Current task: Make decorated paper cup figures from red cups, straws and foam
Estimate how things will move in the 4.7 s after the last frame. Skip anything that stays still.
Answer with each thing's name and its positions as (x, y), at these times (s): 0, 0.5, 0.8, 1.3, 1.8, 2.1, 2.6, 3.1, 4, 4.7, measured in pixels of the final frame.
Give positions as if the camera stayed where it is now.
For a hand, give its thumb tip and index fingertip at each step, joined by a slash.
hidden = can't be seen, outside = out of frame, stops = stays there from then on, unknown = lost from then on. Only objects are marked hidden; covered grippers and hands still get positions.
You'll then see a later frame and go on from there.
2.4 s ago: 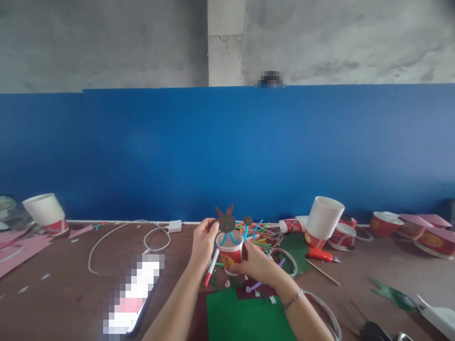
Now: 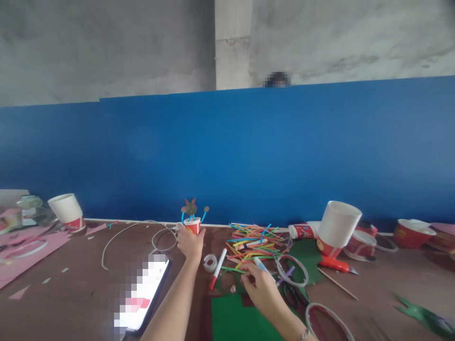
red cup figure with brown foam head and blue straw arms: (192, 224) (193, 227) (192, 228) (194, 236) stops
red paper cup: hidden hidden hidden hidden hidden hidden (367, 210) (380, 184) (248, 270) (244, 265)
black-handled scissors: (291, 295) (291, 295) (291, 295) (291, 295) (291, 295) (291, 295) (291, 295) (291, 295) (306, 301) (313, 270)
left hand: (166, 227)/(143, 222) (165, 230)/(144, 223) (166, 231)/(142, 224) (221, 293)/(221, 263) outside outside outside outside/(243, 311) (209, 262)/(208, 252) (206, 260)/(204, 247)
right hand: (210, 277)/(203, 272) (210, 277)/(202, 272) (219, 265)/(211, 261) (284, 264)/(286, 263) (291, 230)/(285, 227) (312, 212)/(309, 217) (315, 203)/(307, 200) (318, 187)/(311, 187) (263, 281)/(257, 272) (277, 267)/(269, 260)

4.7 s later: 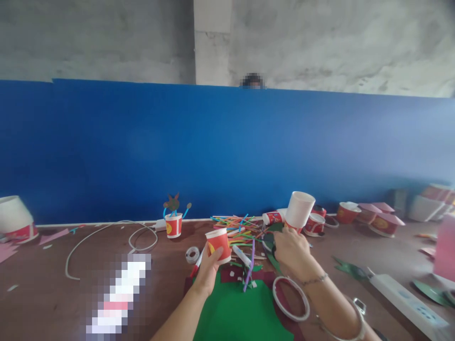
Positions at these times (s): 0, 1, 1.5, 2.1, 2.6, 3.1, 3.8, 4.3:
red paper cup: (218, 246) (228, 249) (218, 248) stops
black-handled scissors: (269, 243) (252, 274) (242, 290) (241, 292) (240, 288) (243, 286) (246, 289) (242, 291)
left hand: (186, 247)/(184, 236) (187, 250)/(186, 254) (177, 254)/(178, 257) stops
right hand: (244, 245)/(239, 240) (199, 267)/(202, 259) (209, 278)/(197, 295) (206, 277)/(195, 293) (196, 285)/(197, 293) (198, 280)/(200, 291) stops

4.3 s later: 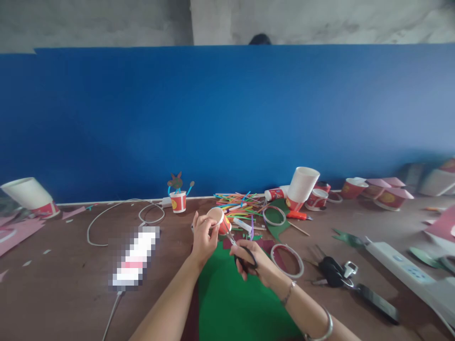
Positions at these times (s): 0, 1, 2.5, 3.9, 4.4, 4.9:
black-handled scissors: (238, 251) (236, 256) (245, 241) (237, 251) (243, 244) (240, 252)
left hand: (181, 224)/(182, 227) (182, 224)/(183, 225) (189, 229)/(170, 206) (176, 217)/(178, 209) unknown
right hand: (197, 244)/(198, 255) (191, 257)/(201, 259) (212, 232)/(203, 243) (193, 256)/(200, 260) (207, 236)/(202, 249) (198, 260)/(202, 258)

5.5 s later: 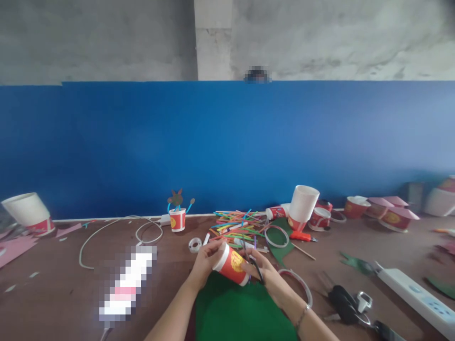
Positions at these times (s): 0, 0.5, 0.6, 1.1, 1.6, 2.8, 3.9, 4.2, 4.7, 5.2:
red paper cup: (232, 264) (229, 250) (230, 252) (231, 252) (228, 246) (219, 242) (219, 241) (219, 241) (222, 242) (217, 240)
black-handled scissors: (252, 261) (246, 265) (254, 264) (249, 265) (255, 263) (241, 277) (240, 276) (242, 272) (240, 272) (243, 268)
left hand: (189, 246)/(191, 240) (205, 261)/(194, 238) (205, 265)/(196, 239) (203, 264)/(189, 233) (196, 255)/(194, 253) (182, 246)/(183, 248) (182, 245)/(184, 248) (182, 246)/(184, 248) (186, 247)/(186, 243) unknown
right hand: (207, 264)/(206, 254) (201, 266)/(206, 253) (208, 258)/(211, 250) (206, 267)/(206, 255) (207, 263)/(208, 260) (201, 273)/(200, 284) (200, 272)/(198, 285) (205, 260)/(198, 278) (197, 268)/(200, 279) (200, 268)/(203, 276)

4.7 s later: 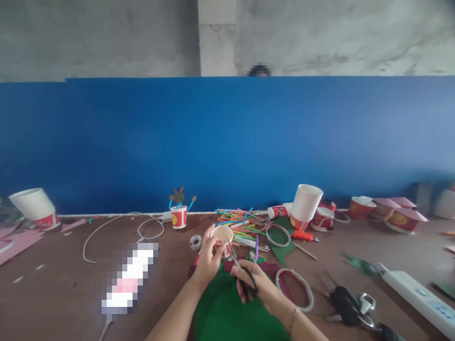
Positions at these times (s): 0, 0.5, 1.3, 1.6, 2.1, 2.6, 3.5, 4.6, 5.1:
red paper cup: (223, 241) (218, 238) (211, 234) (211, 234) (210, 234) (210, 234) (213, 237) (245, 255) (237, 250)
wooden stick: hidden hidden hidden hidden (230, 243) (243, 230) (251, 250) (251, 266) (264, 223)
purple straw: (257, 250) (257, 250) (257, 250) (257, 250) (241, 261) (264, 288) stops
right hand: (197, 266)/(200, 276) (200, 266)/(203, 274) (216, 281)/(216, 264) (217, 275)/(209, 266) (209, 250)/(205, 246) (229, 239)/(224, 237) (196, 239)/(187, 241) (209, 216)/(205, 230) (229, 206)/(228, 219)

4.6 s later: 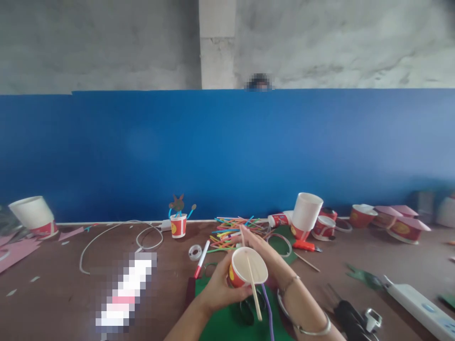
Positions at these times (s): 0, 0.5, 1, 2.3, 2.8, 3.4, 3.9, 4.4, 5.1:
red paper cup: (246, 268) (238, 262) (235, 256) (230, 272) (237, 262) (246, 272) (218, 241) (203, 239) (226, 247)
wooden stick: (252, 279) (265, 233) (313, 223) (261, 243) (251, 235) (246, 275) (225, 257) (241, 314) (241, 248)
left hand: (216, 284)/(209, 249) (211, 266)/(202, 250) (211, 268)/(195, 241) (211, 275)/(205, 254) (213, 275)/(201, 246) (220, 287)/(209, 254) (197, 251)/(187, 240) (175, 237)/(172, 235) (203, 260)/(193, 241)
right hand: (210, 225)/(205, 240) (229, 215)/(229, 229) (279, 208)/(264, 210) (197, 266)/(198, 276) (221, 219)/(221, 226) (211, 227)/(213, 240) (204, 263)/(188, 256) (210, 314)/outside (199, 256)/(197, 257)

